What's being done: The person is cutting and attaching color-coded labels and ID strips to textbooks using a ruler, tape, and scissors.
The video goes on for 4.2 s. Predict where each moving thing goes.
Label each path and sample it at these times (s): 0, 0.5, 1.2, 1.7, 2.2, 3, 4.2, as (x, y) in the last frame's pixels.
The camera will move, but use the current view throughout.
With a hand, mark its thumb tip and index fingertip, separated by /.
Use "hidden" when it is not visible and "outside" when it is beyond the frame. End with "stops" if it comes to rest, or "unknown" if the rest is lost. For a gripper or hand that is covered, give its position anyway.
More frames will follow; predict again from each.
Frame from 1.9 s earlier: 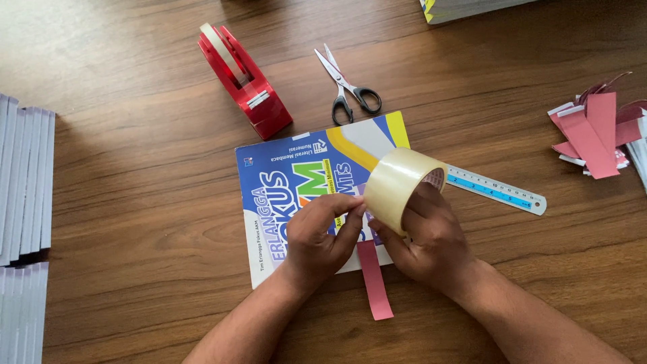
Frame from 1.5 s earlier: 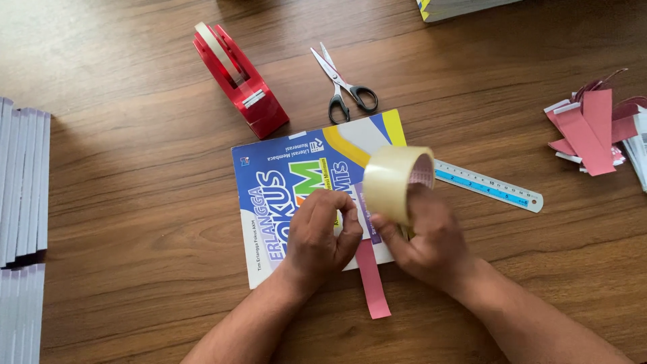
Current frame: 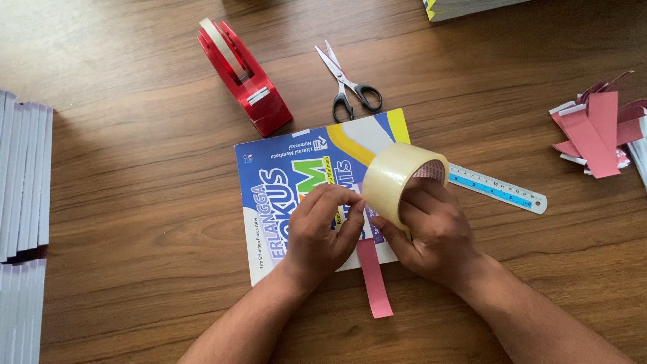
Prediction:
clear packing tape roll: (404, 185) (395, 182) (396, 185) (394, 184) (378, 181) (388, 199) outside
left hand: (360, 198)/(360, 197) (361, 207)/(362, 210) (367, 204)/(358, 210) (368, 203)/(367, 190) (344, 193)/(349, 193) (364, 208)/(355, 214) outside
right hand: (367, 216)/(397, 226) (370, 217)/(390, 214) (369, 219)/(383, 210) (365, 224)/(382, 210) (374, 219)/(380, 214) (379, 243)/(388, 221) outside

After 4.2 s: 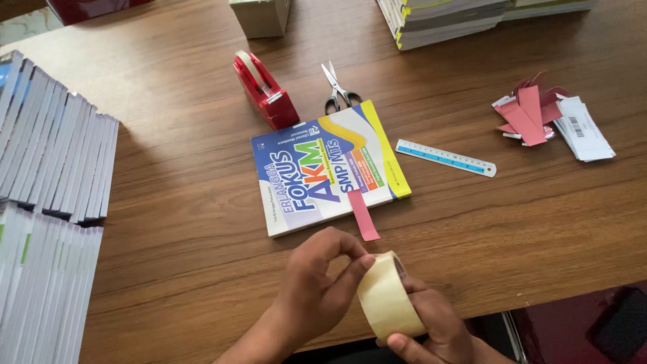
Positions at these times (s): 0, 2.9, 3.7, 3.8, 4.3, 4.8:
left hand: (368, 261)/(360, 261) (357, 182)/(350, 170) (355, 183)/(348, 175) (355, 184)/(347, 177) (348, 180)/(349, 172) (354, 226)/(365, 176)
right hand: (389, 341)/(384, 338) (404, 320)/(397, 310) (404, 320)/(397, 308) (405, 322)/(399, 307) (400, 312)/(393, 299) (403, 315)/(391, 298)

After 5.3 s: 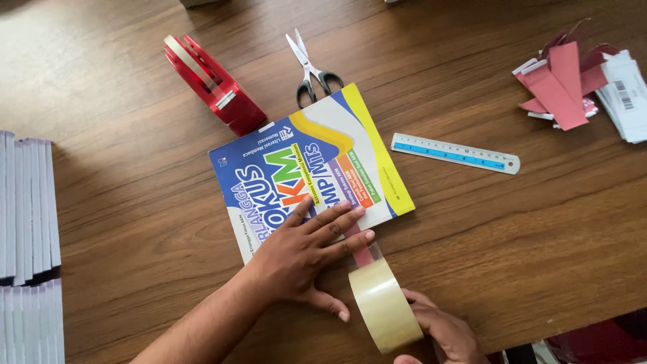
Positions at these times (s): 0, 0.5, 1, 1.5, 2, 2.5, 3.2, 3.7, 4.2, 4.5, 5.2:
clear packing tape roll: (384, 305) (385, 299) (373, 251) (411, 304) (356, 231) (374, 252) (374, 268) (379, 276) (375, 282) (366, 255) (323, 226)
Fokus AKM textbook: (310, 179) (310, 179) (310, 164) (341, 303) (330, 274) (345, 275) (345, 275) (345, 275) (345, 275) (340, 264) (356, 281)
pink paper label strip: (360, 248) (360, 248) (338, 205) (351, 267) (324, 205) (323, 207) (323, 207) (323, 207) (321, 206) (320, 206) (282, 289)
left hand: (340, 329)/(370, 235) (339, 268)/(317, 196) (299, 214)/(279, 204) (279, 254)/(261, 269) (291, 215)/(286, 205) (321, 247)/(302, 202) (325, 256)/(299, 188) (321, 259)/(337, 192) (317, 269)/(342, 216) (310, 258)/(323, 196) (305, 348)/(269, 291)
right hand: outside/(393, 323) outside/(393, 318) (392, 345)/(377, 315) outside (361, 282)/(350, 264) (359, 289)/(348, 284) (358, 332)/(365, 277) (368, 329)/(368, 283) (378, 326)/(370, 279) (367, 311)/(357, 257) (343, 245)/(333, 199)

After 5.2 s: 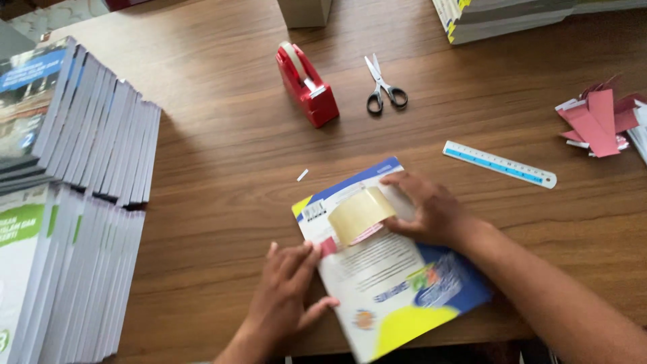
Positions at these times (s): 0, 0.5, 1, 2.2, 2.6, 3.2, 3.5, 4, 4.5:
clear packing tape roll: (361, 215) (376, 227) (381, 203) (374, 181) stops
Fokus AKM textbook: (389, 258) (410, 235) (409, 207) (400, 188) stops
black-handled scissors: (381, 84) (381, 84) (381, 84) (374, 102) (389, 98) (390, 109) (421, 86) (461, 78) (469, 248)
pink paper label strip: (328, 247) (388, 284) (388, 249) (376, 232) stops
blue and silver ruler: (499, 165) (499, 165) (497, 162) (487, 150) stops
left hand: (341, 299)/(317, 245) outside/(394, 299) (411, 300)/(393, 259) (375, 201)/(369, 153) (335, 155)/(347, 132) (362, 90)/(358, 87) (362, 103)/(362, 83) (354, 137)/(365, 104) (377, 189)/(368, 151)
right hand: (385, 220)/(382, 180) (390, 207)/(394, 186) (395, 181)/(393, 163) (382, 119)/(396, 118) (394, 124)/(409, 99) (398, 131)/(415, 95) (416, 110)/(438, 89) (444, 102)/(453, 90) (496, 285)/(492, 250)

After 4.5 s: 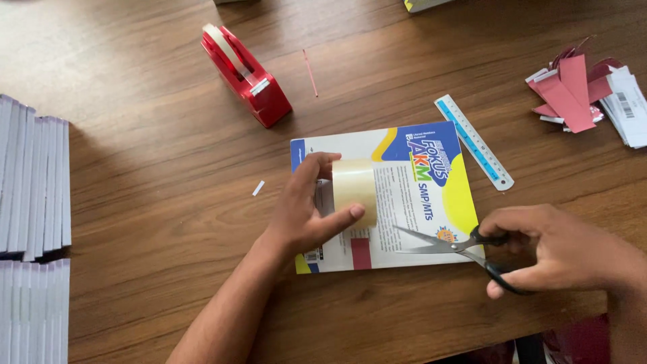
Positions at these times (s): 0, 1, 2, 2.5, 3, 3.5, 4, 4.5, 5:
clear packing tape roll: (354, 192) (353, 196) (352, 196) (351, 196) (353, 193) (351, 190) (335, 125) (348, 85) (341, 87)
black-handled scissors: (460, 248) (404, 239) (402, 238) (402, 237) (403, 235) (438, 231) (403, 94) (394, 94) (398, 96)
left hand: (358, 209)/(341, 159) (358, 212)/(337, 166) (356, 212)/(336, 166) (357, 213)/(336, 168) (358, 209)/(339, 164) (355, 208)/(340, 159) (359, 148)/(314, 85) (361, 108)/(336, 46) (360, 237)/(345, 174)
right hand: (495, 290)/(486, 249) (443, 276)/(436, 228) (438, 265)/(437, 228) (439, 256)/(443, 232) (439, 246)/(444, 230) (458, 265)/(442, 237) (421, 121)/(427, 97) (408, 111)/(409, 98) (381, 191)/(382, 148)

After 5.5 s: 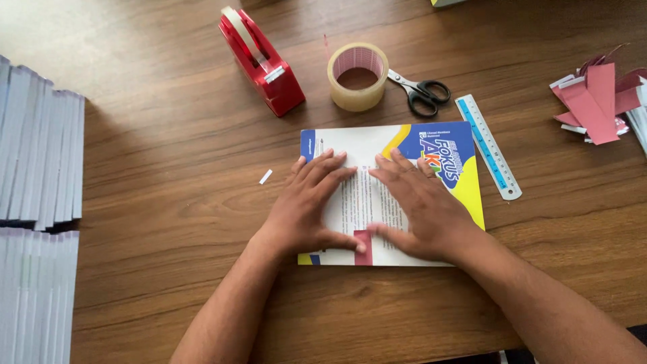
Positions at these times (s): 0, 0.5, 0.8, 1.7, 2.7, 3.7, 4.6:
Fokus AKM textbook: (391, 194) (391, 194) (391, 194) (391, 194) (393, 199) (366, 188) (356, 199)
pink paper label strip: (363, 249) (363, 249) (363, 249) (363, 249) hidden (307, 223) (296, 230)
left hand: (362, 255)/(355, 169) (357, 210)/(353, 171) (365, 245)/(353, 174) (366, 254)/(358, 175) (416, 276)/(420, 232) (308, 218)/(302, 179) (307, 228)/(289, 183)
right hand: (367, 230)/(370, 171) (356, 247)/(366, 169) (377, 196)/(374, 177) (366, 212)/(370, 180) (518, 113)/(520, 107) (411, 196)/(413, 184) (421, 192)/(422, 185)

